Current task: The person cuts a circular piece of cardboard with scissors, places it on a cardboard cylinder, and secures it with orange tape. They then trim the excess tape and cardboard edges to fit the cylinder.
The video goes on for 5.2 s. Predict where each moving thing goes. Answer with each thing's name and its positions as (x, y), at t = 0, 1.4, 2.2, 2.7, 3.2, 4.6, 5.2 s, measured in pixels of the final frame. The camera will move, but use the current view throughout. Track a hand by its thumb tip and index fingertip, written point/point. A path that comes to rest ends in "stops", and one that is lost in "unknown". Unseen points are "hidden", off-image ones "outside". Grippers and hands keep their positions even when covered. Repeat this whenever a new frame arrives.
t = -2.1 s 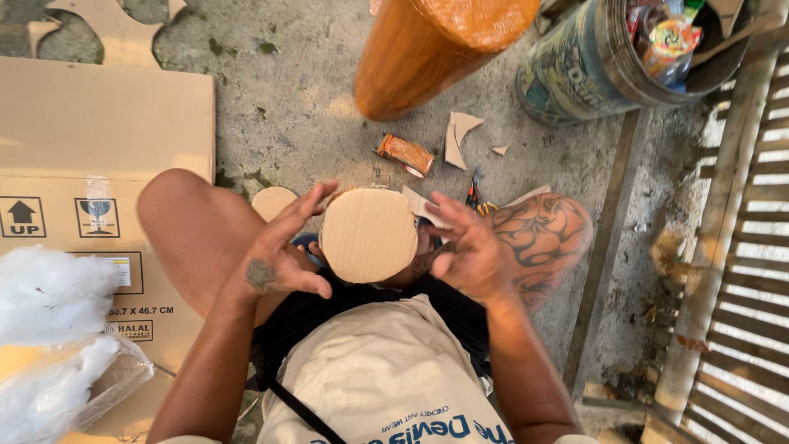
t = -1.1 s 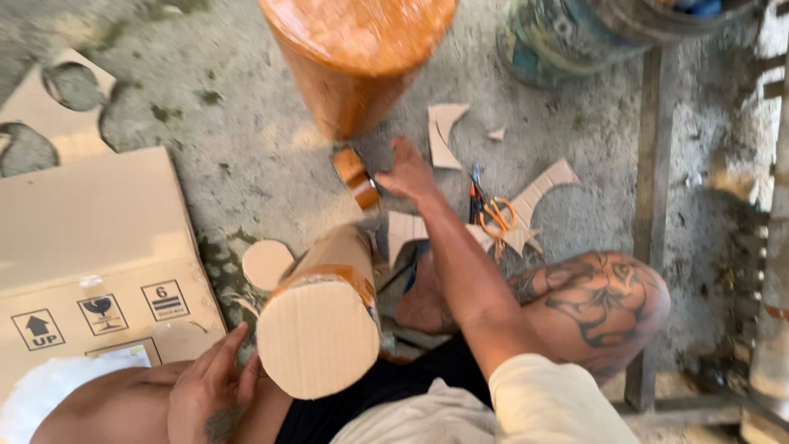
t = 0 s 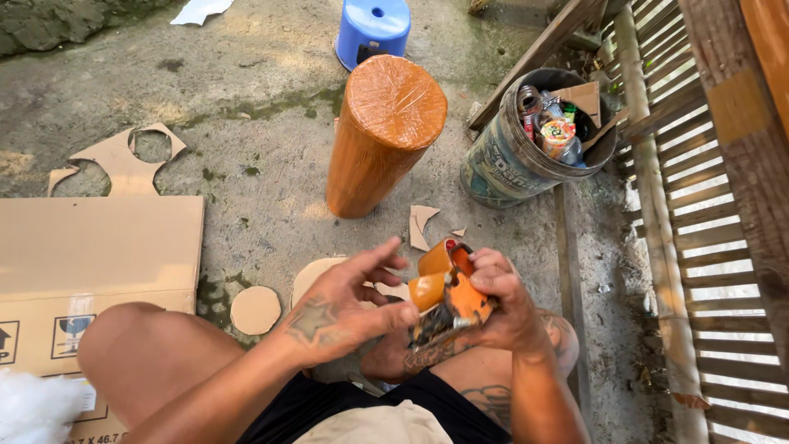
orange tape dispenser: (451, 294) (525, 287) (521, 310) (432, 314) (408, 362) (394, 361) (387, 350)
cardboard cylinder with round cap: (320, 284) (320, 284) (320, 284) (320, 284) (320, 284) (320, 284) (340, 294)
left hand: (410, 316)/(399, 242) (506, 220)/(496, 205) (508, 294)/(513, 289) (412, 255)/(410, 260) (310, 232)/(309, 241) (319, 255)/(317, 261) (299, 279)/(313, 252)
right hand: (448, 336)/(477, 284) (501, 308)/(535, 302) (509, 330)/(556, 323) (422, 350)/(462, 302) (415, 392)/(421, 340) (392, 384)/(408, 346) (381, 367)/(405, 340)

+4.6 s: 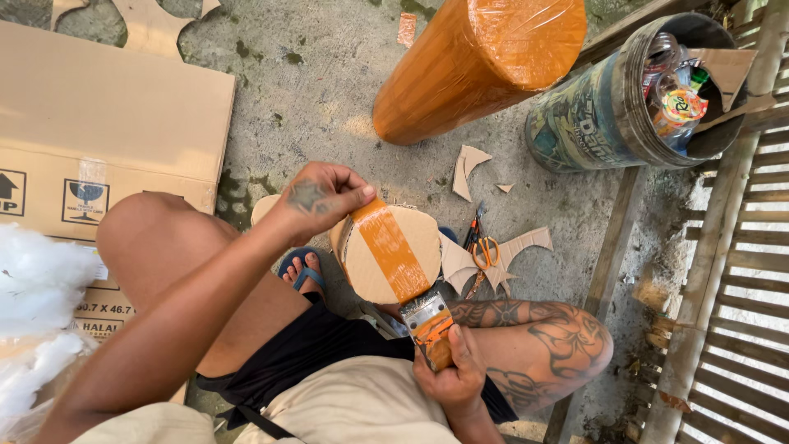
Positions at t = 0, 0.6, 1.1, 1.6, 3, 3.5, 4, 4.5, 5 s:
orange tape dispenser: (433, 327) (427, 314) (421, 316) (425, 325) (443, 203) (467, 295) (423, 353) (390, 349) (401, 356)
cardboard cylinder with round cap: (390, 253) (403, 254) (409, 254) (405, 245) (373, 245) (352, 254) stops
left hand: (373, 192)/(368, 197) (353, 221)/(371, 190) (413, 322)/(421, 277) (418, 284)/(417, 272) (360, 261)/(325, 205) (307, 253)/(321, 253) (389, 348)/(395, 324) (383, 276)/(381, 286) (349, 175)/(350, 184)
right hand: (421, 345)/(456, 320) (413, 326)/(453, 313) (404, 330)/(451, 318) (421, 360)/(437, 309) (426, 227)/(465, 190) (444, 334)/(498, 301) (410, 372)/(434, 379) (374, 378)/(413, 351) (387, 388)/(423, 352)

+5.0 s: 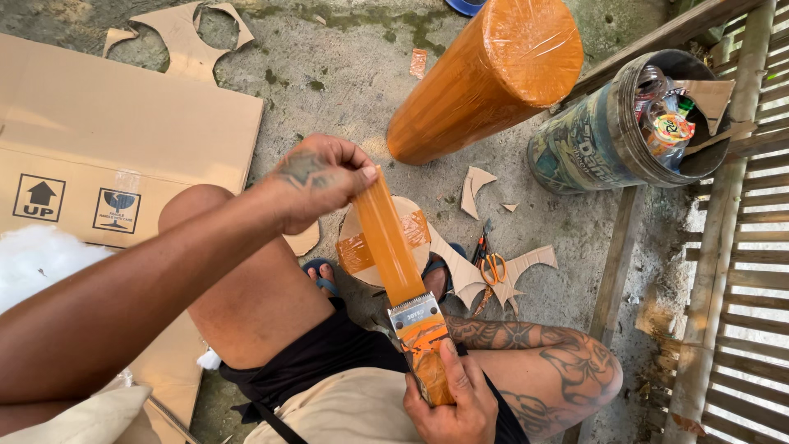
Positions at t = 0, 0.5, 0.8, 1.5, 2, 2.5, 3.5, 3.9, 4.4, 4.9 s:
orange tape dispenser: (424, 345) (418, 335) (416, 334) (425, 332) (424, 326) (428, 324) (433, 335) (444, 320) (443, 234) (480, 214)
cardboard cylinder with round cap: (383, 243) (383, 243) (383, 243) (397, 248) (402, 245) (399, 243) (408, 242) (408, 235) (392, 240) (400, 225)
left hand: (379, 175)/(379, 185) (377, 162)/(375, 171) (376, 167)/(373, 175) (385, 196)/(389, 202) (382, 186)/(405, 179) (365, 192)/(378, 185) (432, 294)/(428, 284) (429, 285)/(432, 261) (399, 299)/(399, 214) (424, 291)/(400, 222)
right hand: (410, 379)/(447, 338) (405, 370)/(438, 323) (405, 369)/(437, 323) (410, 356)/(444, 327) (413, 351)/(446, 318) (416, 350)/(449, 320) (428, 368)/(444, 316) (439, 349)/(455, 307) (411, 273)/(464, 223) (462, 241)/(500, 203)

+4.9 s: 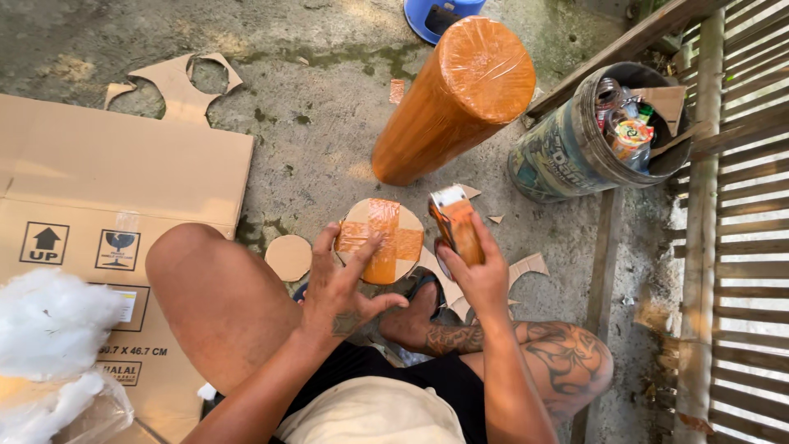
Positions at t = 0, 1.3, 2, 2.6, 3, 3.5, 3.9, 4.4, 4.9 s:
orange tape dispenser: (456, 226) (410, 350) (420, 332) (421, 327) (421, 329) (417, 331) (416, 322) (411, 319) (416, 314)
left hand: (406, 301)/(378, 237) (385, 310)/(387, 317) (357, 186)/(355, 199) (358, 184)/(356, 195) (359, 184)/(357, 196) (367, 194)/(364, 204) (371, 200)/(370, 210) (364, 200)/(386, 193) (375, 184)/(405, 187)
right hand: (441, 252)/(474, 214) (412, 383)/(419, 357) (419, 369)/(438, 321) (420, 365)/(438, 314) (418, 367)/(437, 317) (413, 366)/(435, 319) (406, 347)/(432, 314) (404, 344)/(429, 309) (406, 338)/(434, 306)

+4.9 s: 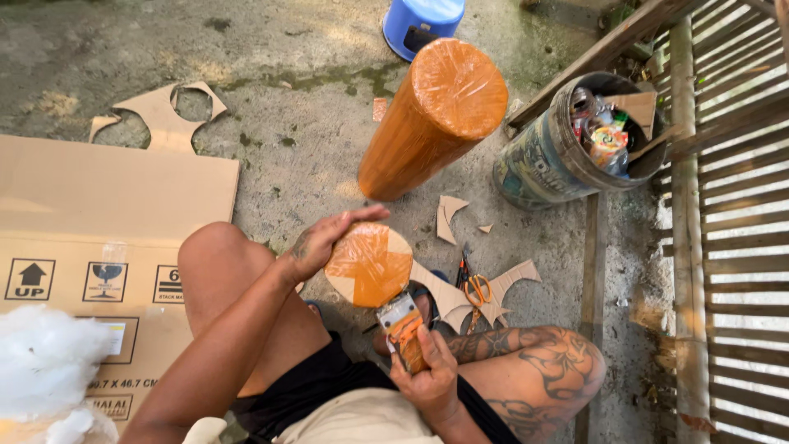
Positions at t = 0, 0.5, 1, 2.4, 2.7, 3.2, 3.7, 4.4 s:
orange tape dispenser: (404, 331) (409, 323) (413, 319) (426, 335) (439, 328) (439, 364) (415, 355) (412, 332)
cardboard cylinder with round cap: (369, 264) (377, 256) (379, 248) stops
left hand: (354, 204)/(385, 205) (382, 335)/(388, 235) (379, 292)/(411, 266) (401, 280)/(411, 262) (377, 304)/(397, 281) (385, 325)/(393, 303) (387, 319)/(390, 323) (367, 189)/(364, 195)
right hand: (396, 355)/(421, 322) (401, 347)/(424, 316) (408, 343)/(431, 311) (426, 346)/(422, 302) (445, 363)/(449, 308) (447, 391)/(471, 356) (424, 385)/(428, 355) (409, 368)/(431, 320)

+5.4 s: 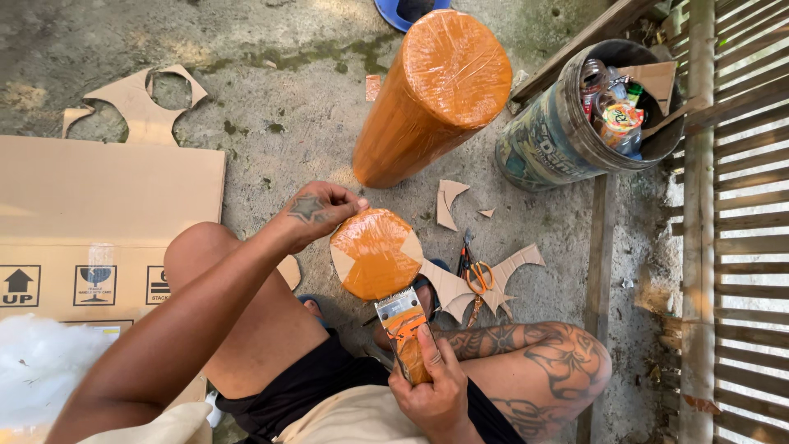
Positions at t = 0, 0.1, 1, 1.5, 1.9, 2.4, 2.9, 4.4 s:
orange tape dispenser: (407, 333) (408, 330) (411, 327) (419, 324) (419, 343) (428, 332) (465, 343) (418, 370)
cardboard cylinder with round cap: (376, 254) (376, 254) (380, 250) (390, 246) (387, 247) (381, 248) (394, 259) (387, 264)
left hand: (367, 203)/(366, 214) (367, 203)/(364, 205) (364, 192)/(383, 199) (386, 298)/(422, 270) (414, 310)/(410, 276) (403, 296)/(407, 279) (354, 294)/(387, 294) (383, 196)/(377, 201)
right hand: (401, 364)/(423, 324) (403, 363)/(426, 323) (406, 357)/(430, 321) (411, 351)/(435, 321) (416, 373)/(431, 325) (429, 351)/(434, 308) (468, 379)/(482, 323) (415, 408)/(441, 360)

